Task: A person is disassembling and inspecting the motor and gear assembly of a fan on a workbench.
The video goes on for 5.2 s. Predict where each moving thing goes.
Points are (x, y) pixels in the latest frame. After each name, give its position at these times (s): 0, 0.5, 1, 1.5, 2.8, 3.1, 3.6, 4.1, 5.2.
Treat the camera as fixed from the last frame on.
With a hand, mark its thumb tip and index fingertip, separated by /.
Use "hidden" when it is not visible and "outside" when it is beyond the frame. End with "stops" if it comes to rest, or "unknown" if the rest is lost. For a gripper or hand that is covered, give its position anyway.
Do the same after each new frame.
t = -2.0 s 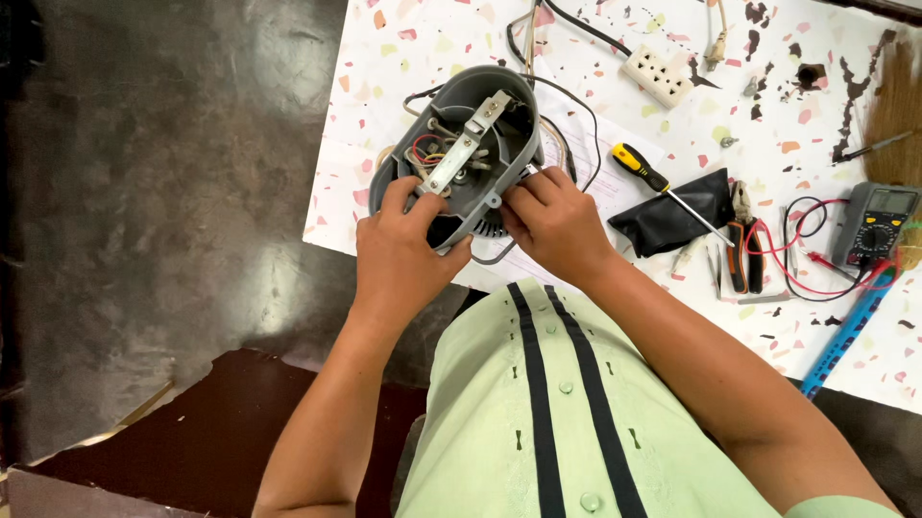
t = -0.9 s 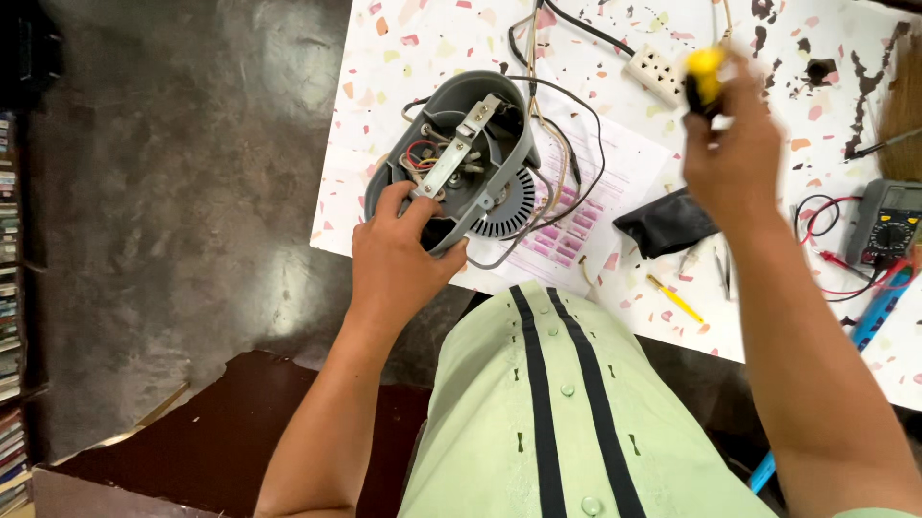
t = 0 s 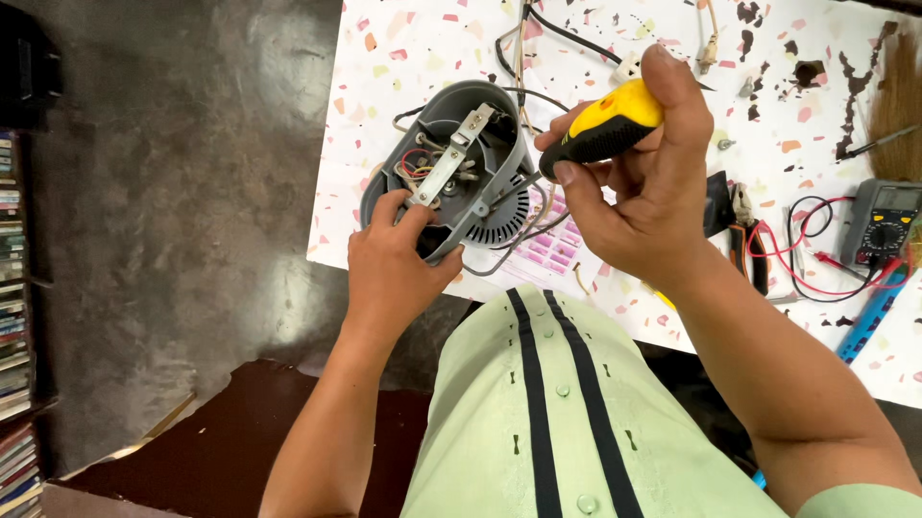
gray fan housing with motor: (449, 171) (449, 167) (454, 165) (454, 164) (455, 171) (458, 170) (460, 169) (463, 165) (457, 154)
yellow and black screwdriver: (571, 150) (566, 129) (576, 127) (574, 131) (547, 161) (543, 168) (548, 169) (549, 191) (558, 140)
left hand: (455, 255)/(435, 227) (452, 252)/(437, 219) (454, 249)/(441, 217) (453, 247)/(439, 215) (453, 253)/(440, 226) (455, 251)/(444, 223) (456, 255)/(444, 227) (460, 248)/(448, 221) (455, 237)/(443, 209)
right hand: (565, 163)/(651, 63) (567, 145)/(651, 32) (577, 142)/(666, 34) (580, 149)/(653, 34) (547, 170)/(559, 125) (544, 186)/(555, 131) (515, 205)/(564, 140) (513, 219)/(580, 155) (535, 175)/(605, 102)

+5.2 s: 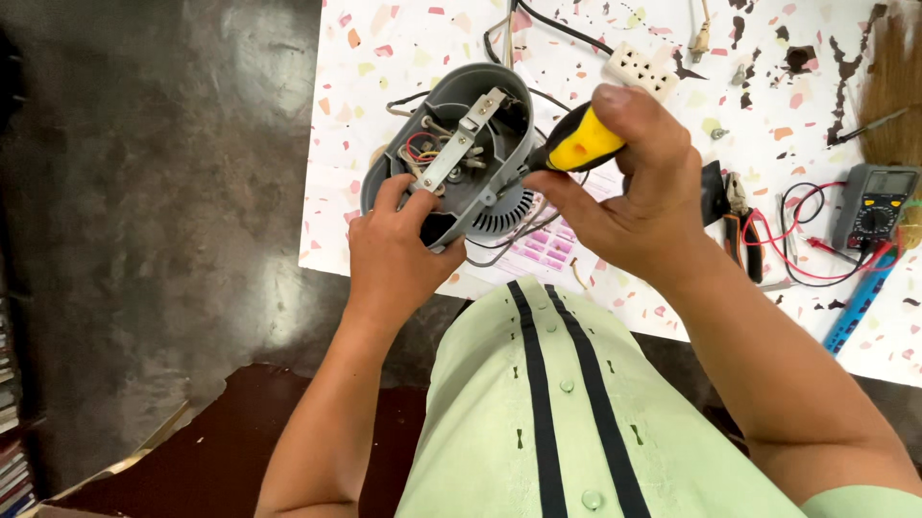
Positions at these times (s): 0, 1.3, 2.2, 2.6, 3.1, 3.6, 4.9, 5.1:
gray fan housing with motor: (451, 157) (467, 157) (464, 161) (460, 162) (477, 147) (441, 85) (419, 77) (423, 87)
yellow and black screwdriver: (560, 148) (534, 205) (581, 153) (575, 159) (645, 89) (616, 115) (589, 219) (589, 219)
left hand: (452, 242)/(439, 214) (462, 241)/(451, 213) (462, 245)/(447, 220) (457, 250)/(441, 224) (473, 229)/(457, 192) (424, 146)/(411, 103) (374, 101)/(293, 1) (390, 130)/(371, 83)
right hand: (536, 182)/(609, 109) (557, 211)/(541, 204) (566, 188)/(618, 125) (538, 206)/(595, 145) (598, 110)/(741, 5) (618, 109)/(656, 111) (571, 243)/(555, 252) (499, 223)/(513, 220)

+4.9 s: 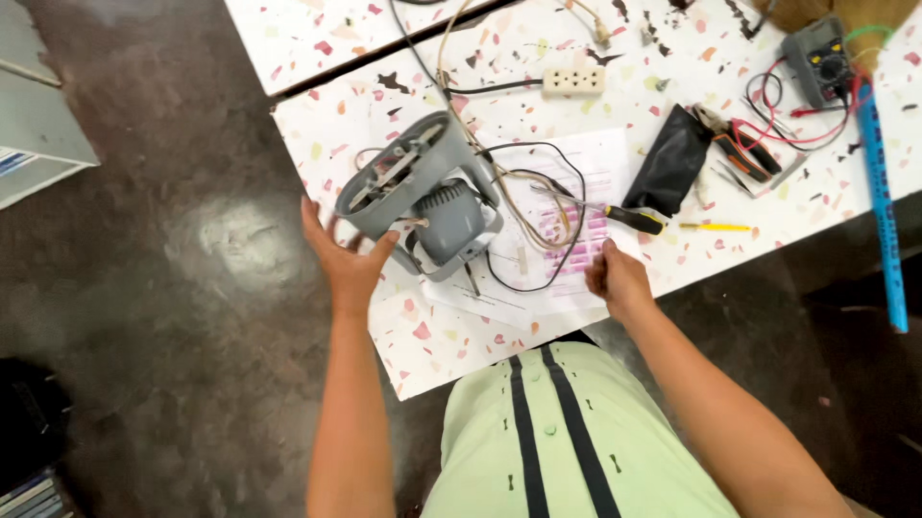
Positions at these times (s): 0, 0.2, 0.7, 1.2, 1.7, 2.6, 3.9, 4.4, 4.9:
gray fan housing with motor: (422, 194) (421, 199) (425, 196) (444, 217) (437, 219) (429, 209) (437, 219) (465, 211) (450, 208)
left hand: (399, 233)/(301, 201) (417, 247)/(379, 221) (419, 249)/(390, 222) (434, 268)/(416, 240) (427, 259)/(413, 243) (414, 246)/(385, 239) (390, 241)/(380, 235) (429, 233)/(409, 225) (404, 228)/(394, 223)
right hand: (608, 240)/(599, 256) (543, 262)/(551, 253) (468, 230)/(499, 194) (490, 260)/(505, 235) (504, 275)/(510, 228) (491, 206)/(478, 200) (480, 218)/(498, 180) (507, 191)/(505, 182) (506, 204)/(511, 175)

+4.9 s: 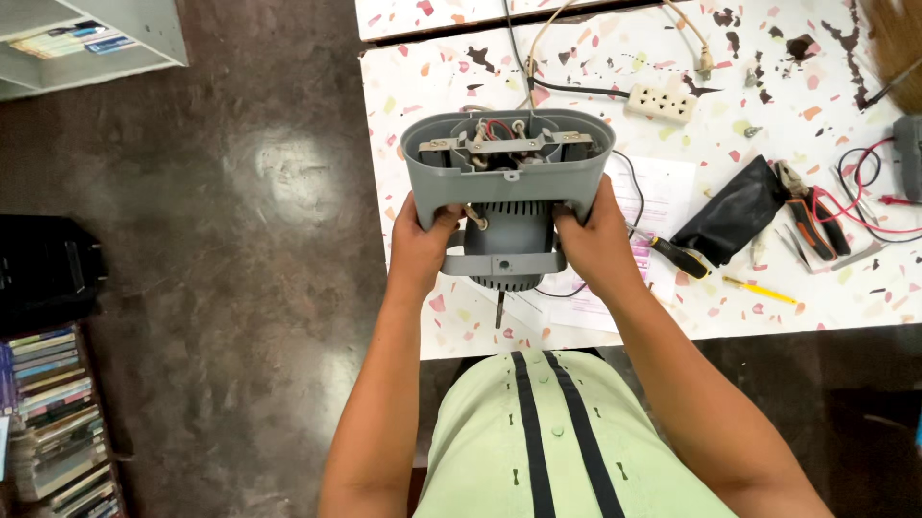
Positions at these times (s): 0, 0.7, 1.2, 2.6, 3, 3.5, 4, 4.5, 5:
gray fan housing with motor: (507, 194) (515, 208) (530, 191) (480, 170) (495, 175) (482, 251) (518, 234) (519, 211) (503, 219)
left hand: (458, 201)/(449, 193) (462, 207)/(463, 208) (458, 187)/(469, 193) (414, 185)/(443, 196) (420, 174)/(442, 176) (510, 169)/(502, 166) (529, 195)/(501, 189) (486, 232)/(479, 235) (514, 290)/(475, 235)
right hand: (562, 205)/(575, 179) (601, 180)/(572, 154) (611, 191)/(570, 194) (585, 248)/(555, 273) (513, 304)/(538, 249) (547, 306)/(576, 260) (547, 317)/(592, 237) (542, 319)/(531, 271) (528, 332)/(521, 272)

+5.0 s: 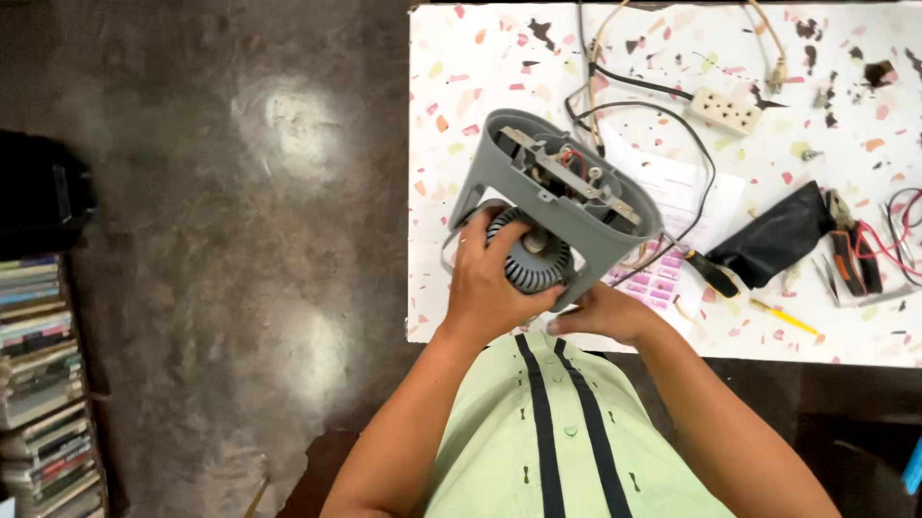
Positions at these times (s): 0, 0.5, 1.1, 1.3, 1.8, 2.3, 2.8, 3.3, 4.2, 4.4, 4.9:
gray fan housing with motor: (549, 213) (548, 212) (556, 221) (557, 231) (554, 237) (545, 233) (557, 228) (559, 227) (559, 230) (559, 229) (556, 220)
left hand: (557, 290)/(527, 228) (549, 290)/(527, 227) (550, 305)/(535, 247) (551, 313)/(538, 261) (543, 310)/(529, 266) (545, 304)/(545, 243) (552, 295)/(559, 234) (549, 289)/(552, 232) (552, 289)/(552, 237) (552, 289)/(554, 235) (551, 281)/(552, 227)
right hand: (553, 331)/(550, 268) (576, 278)/(642, 193) (582, 298)/(655, 219) (597, 297)/(655, 215) (593, 292)/(658, 215) (585, 273)/(638, 227) (597, 282)/(619, 244) (648, 266)/(646, 253) (857, 143)/(842, 141) (863, 116)/(855, 113) (860, 106)/(867, 113)

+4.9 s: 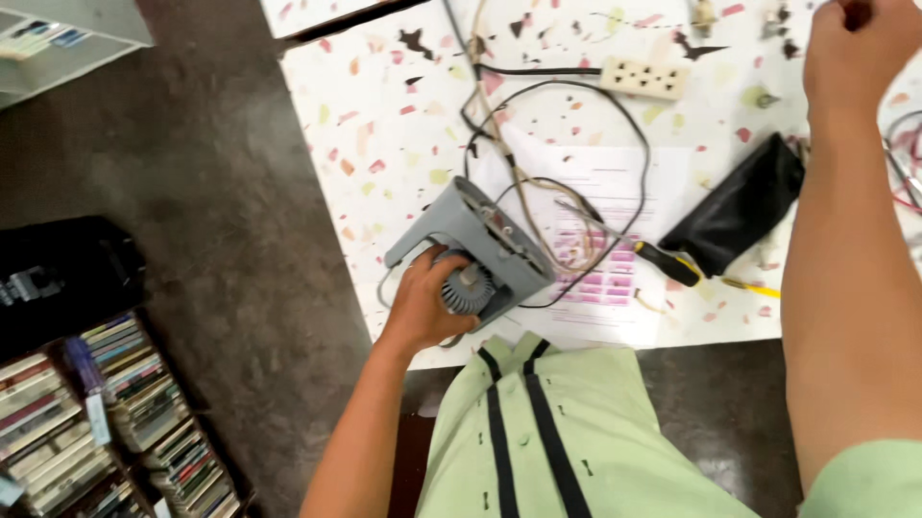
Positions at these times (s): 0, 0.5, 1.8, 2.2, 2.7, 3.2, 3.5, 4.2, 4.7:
gray fan housing with motor: (470, 256) (448, 261) stops
right hand: (841, 14)/(848, 26) (478, 281)/(478, 283) (475, 271)/(484, 273) (475, 273)/(483, 273) (477, 268)/(476, 268) stops

